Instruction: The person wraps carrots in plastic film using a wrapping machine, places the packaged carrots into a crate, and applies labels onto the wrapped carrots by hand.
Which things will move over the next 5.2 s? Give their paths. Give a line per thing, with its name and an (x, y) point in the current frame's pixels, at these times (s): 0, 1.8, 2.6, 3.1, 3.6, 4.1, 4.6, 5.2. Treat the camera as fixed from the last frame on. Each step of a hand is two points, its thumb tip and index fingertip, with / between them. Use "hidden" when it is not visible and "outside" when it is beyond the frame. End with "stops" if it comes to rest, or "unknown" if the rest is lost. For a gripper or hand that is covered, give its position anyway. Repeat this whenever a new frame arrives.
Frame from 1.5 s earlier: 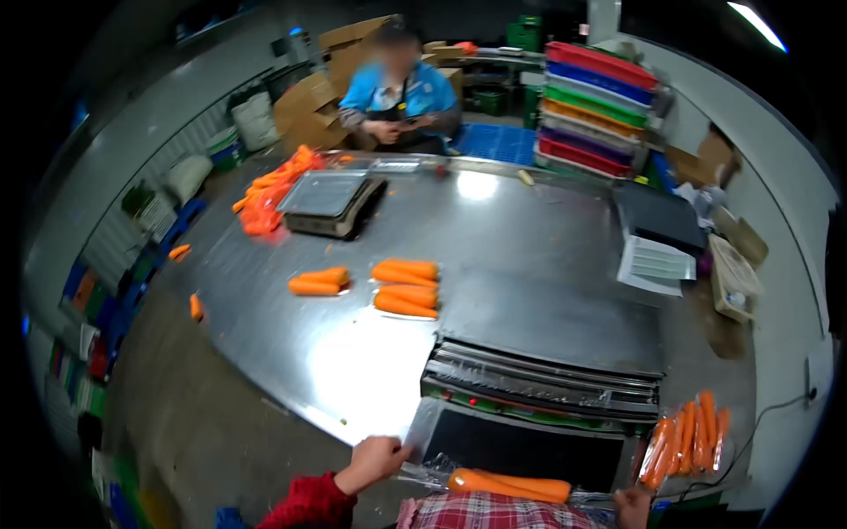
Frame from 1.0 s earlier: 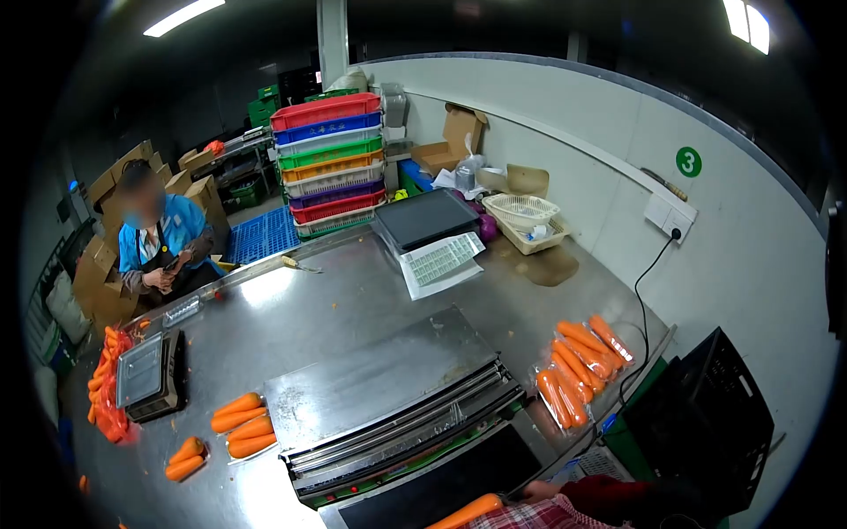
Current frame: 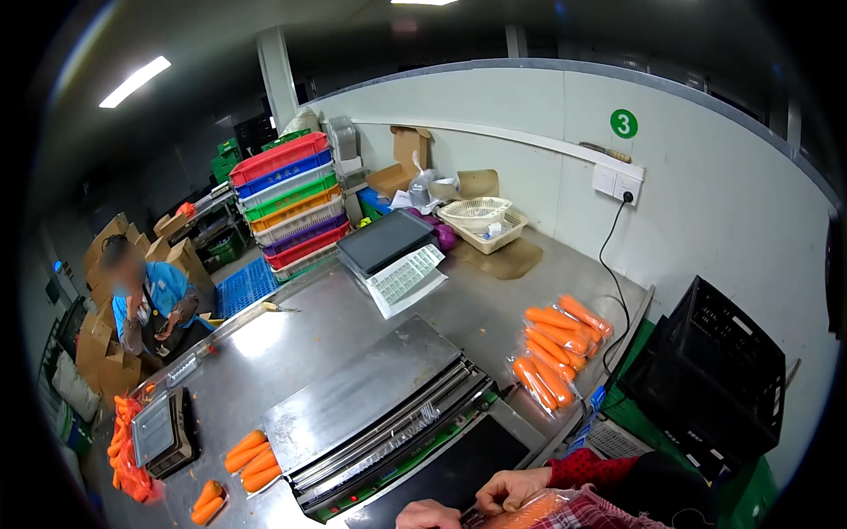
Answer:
clear tray of two carrots: (527, 512) hidden hidden (541, 373) (546, 338) stops
clear tray of two carrots: (261, 469) (261, 469) (279, 492) (291, 505) (300, 418) (337, 415) (349, 411) (356, 408)

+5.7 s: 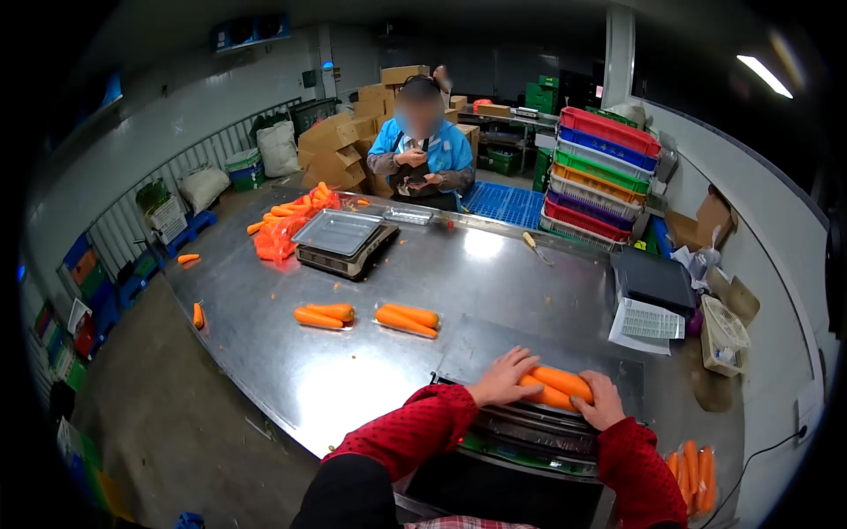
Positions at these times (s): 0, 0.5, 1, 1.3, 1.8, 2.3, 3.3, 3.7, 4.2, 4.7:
clear tray of two carrots: (553, 389) (551, 384) (551, 384) (551, 384) (551, 384) (551, 384) (541, 427) (514, 471) (509, 474) (508, 475)
left hand: (535, 387)/(533, 357) (466, 394)/(438, 393) (454, 401)/(443, 406) (455, 400)/(443, 406) (453, 401)/(442, 403) (450, 383)/(444, 401) (479, 403)/(470, 406) (444, 440)/(435, 439) (431, 446)/(430, 447) (430, 449)/(429, 455)
right hand: (577, 402)/(585, 376) (603, 445)/(612, 450) (611, 414)/(616, 419) (603, 386)/(609, 384) (603, 412)/(609, 413) (622, 435)/(619, 448) (601, 423)/(592, 422) (584, 479)/(577, 479) (580, 495)/(576, 498) (584, 494)/(576, 502)

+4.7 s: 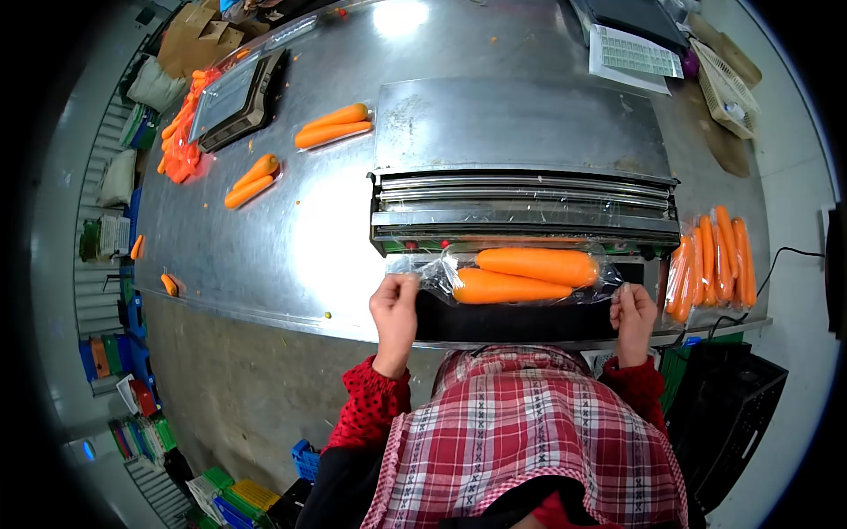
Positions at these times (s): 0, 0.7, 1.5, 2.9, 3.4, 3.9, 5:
clear tray of two carrots: (524, 276) (525, 274) (524, 280) (693, 291) (706, 265) (700, 256) (703, 256)
clear tray of two carrots: (333, 127) (333, 127) (333, 127) (333, 127) (336, 126) (314, 139) (529, 105)
left hand: (412, 276)/(415, 284) (424, 280)/(420, 280) (400, 289)/(410, 295) (436, 197)/(436, 199) (332, 143)/(323, 109) (330, 155)/(315, 148) (385, 142)/(390, 170)
right hand: (626, 285)/(619, 298) (628, 286)/(620, 299) (635, 289)/(626, 297) (723, 320)/(709, 302) (723, 312)/(723, 320) (716, 290)/(715, 288) (678, 182)/(681, 199)

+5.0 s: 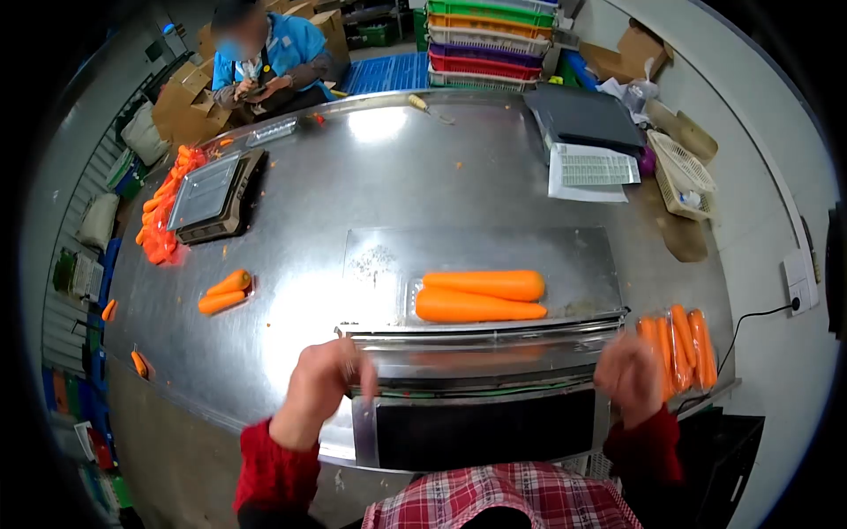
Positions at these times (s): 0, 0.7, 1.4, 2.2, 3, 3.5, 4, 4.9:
clear tray of two carrots: (480, 296) (475, 309) (476, 412) (471, 469) (604, 420) (667, 338) (670, 348) (668, 341)
clear tray of two carrots: (225, 292) (225, 292) (225, 292) (225, 292) (225, 292) (225, 292) (252, 317) (467, 291)
left hand: (352, 334)/(357, 360) (390, 294)/(397, 297) (387, 424)/(382, 424) (409, 474)/(407, 481) (416, 396)/(408, 391) (227, 300)/(213, 276) (253, 333)/(238, 313) (374, 355)/(351, 359)
right hand: (621, 332)/(622, 348) (549, 285)/(539, 280) (570, 410)/(568, 420) (533, 469)/(526, 473) (614, 396)/(602, 401) (683, 348)/(690, 354) (688, 368)/(685, 371) (569, 347)/(584, 353)

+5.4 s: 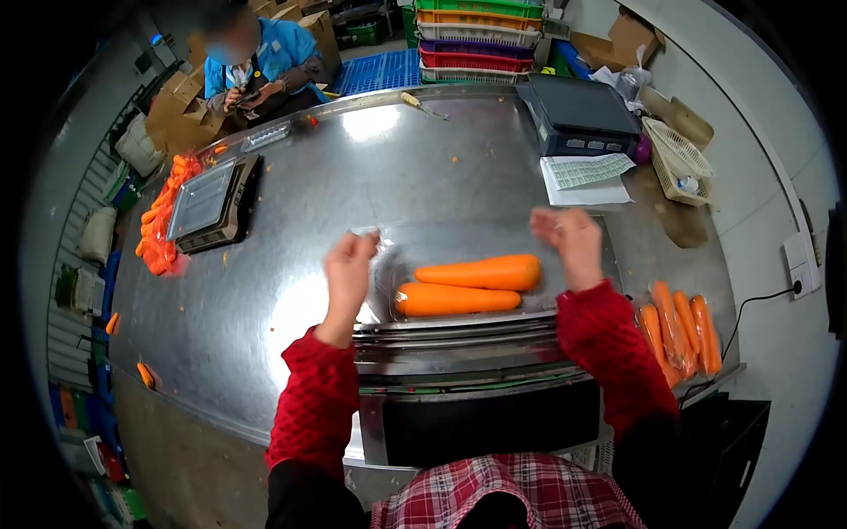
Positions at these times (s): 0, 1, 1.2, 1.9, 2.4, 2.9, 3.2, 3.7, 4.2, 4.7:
clear tray of two carrots: (467, 286) (472, 413) (469, 408) (492, 493) (590, 523) (730, 453) (705, 440) (749, 442) stops
left hand: (366, 243)/(374, 255) (379, 404)/(379, 406) (381, 400)/(381, 412) (465, 491)/(464, 484) (638, 508)/(633, 503) (732, 402)/(731, 399) (767, 427)/(765, 421) (767, 427)/(764, 432) (766, 427)/(761, 434) (761, 435)/(762, 436)
right hand: (568, 214)/(550, 220) (599, 381)/(587, 388) (562, 400)/(560, 401) (538, 496)/(527, 494) outside/(643, 508) (746, 460)/(737, 455) (727, 439)/(724, 441) (767, 438)/(776, 431) (762, 438)/(771, 428) (765, 437)/(768, 430)

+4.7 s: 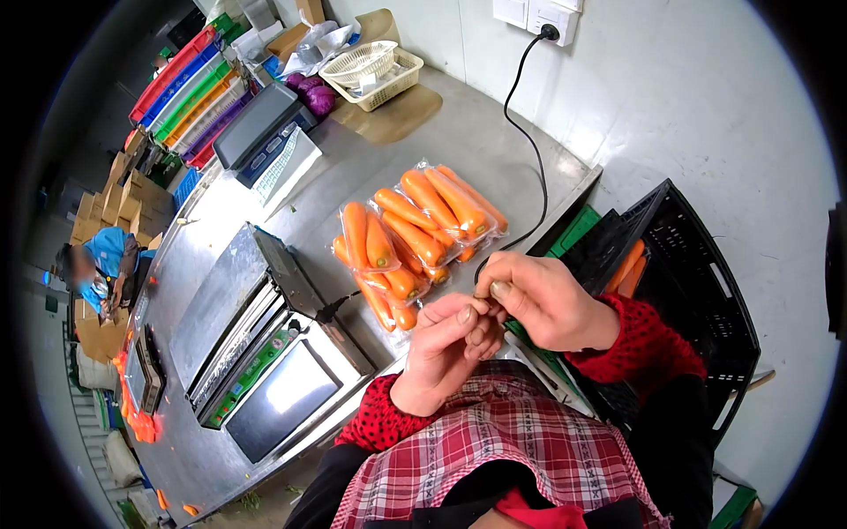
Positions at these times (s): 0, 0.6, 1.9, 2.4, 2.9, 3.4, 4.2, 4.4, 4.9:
left hand: (460, 309)/(480, 305) (473, 337)/(499, 324) (472, 320)/(486, 301) (483, 313)/(485, 293) (472, 302)/(476, 283) (451, 309)/(461, 286) (460, 299)/(471, 272) (463, 299)/(473, 272) (454, 301)/(458, 297)
right hand: (491, 303)/(485, 289) (503, 338)/(501, 321) (487, 315)/(503, 303) (487, 302)/(505, 299) (548, 517)/(502, 525) (455, 307)/(461, 285) (473, 287)/(489, 273) (475, 292)/(489, 276) (475, 288)/(464, 276)

